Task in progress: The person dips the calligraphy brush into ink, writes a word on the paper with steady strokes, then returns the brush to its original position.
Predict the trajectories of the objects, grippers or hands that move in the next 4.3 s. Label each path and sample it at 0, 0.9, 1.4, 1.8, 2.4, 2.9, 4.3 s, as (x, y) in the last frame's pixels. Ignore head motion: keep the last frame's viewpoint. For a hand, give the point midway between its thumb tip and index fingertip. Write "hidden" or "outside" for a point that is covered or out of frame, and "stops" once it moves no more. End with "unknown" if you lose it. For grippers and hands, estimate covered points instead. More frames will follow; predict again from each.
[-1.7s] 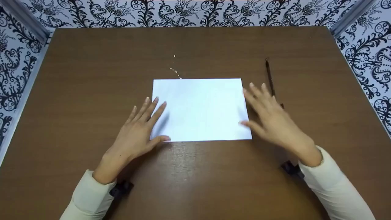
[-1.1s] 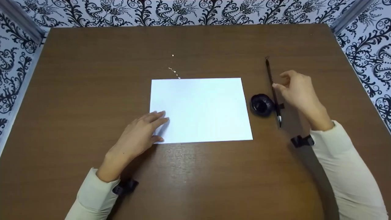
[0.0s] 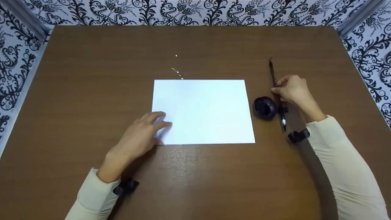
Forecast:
dark calligraphy brush: (277, 95) (312, 70) (305, 72) (309, 72) (291, 50) (231, 46) (180, 59)
right hand: (276, 89) (309, 70) (298, 79) (303, 76) (278, 53) (225, 51) (179, 63)

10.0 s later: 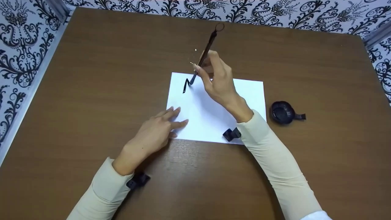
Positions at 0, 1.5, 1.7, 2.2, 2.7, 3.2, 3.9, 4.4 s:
dark calligraphy brush: (203, 57) (201, 60) (201, 60) (201, 60) (201, 62) (201, 62) (201, 63) (231, 46)
right hand: (198, 64) (196, 65) (196, 64) (197, 66) (197, 66) (197, 66) (201, 63) (224, 52)

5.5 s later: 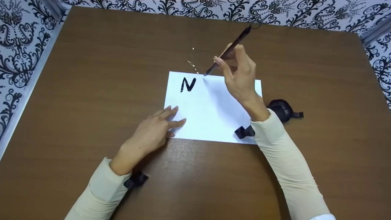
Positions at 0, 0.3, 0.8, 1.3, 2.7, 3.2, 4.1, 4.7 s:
dark calligraphy brush: (227, 51) (226, 52) (224, 54) (223, 55) (220, 56) (218, 57) stops
right hand: (221, 56) (220, 57) (218, 58) (217, 58) (213, 62) stops

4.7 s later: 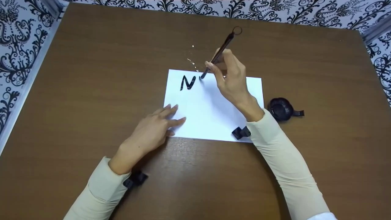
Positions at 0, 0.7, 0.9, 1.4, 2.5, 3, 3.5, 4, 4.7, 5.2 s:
dark calligraphy brush: (217, 56) (217, 55) (217, 55) (216, 56) (218, 58) (221, 55) (226, 51) (252, 45) (240, 53) (238, 54)
right hand: (211, 61) (211, 62) (211, 61) (211, 62) (214, 63) (218, 60) (223, 55) (242, 51) (233, 58) (231, 59)

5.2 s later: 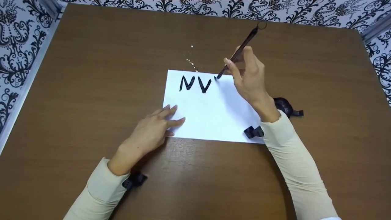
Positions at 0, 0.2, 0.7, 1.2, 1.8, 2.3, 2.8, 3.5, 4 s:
dark calligraphy brush: (237, 54) (237, 53) (235, 54) (234, 54) (232, 56) (230, 59) (229, 60) (256, 46) (247, 50)
right hand: (230, 59) (230, 60) (229, 60) (228, 61) (227, 62) (225, 65) (225, 68) (247, 51) (241, 54)

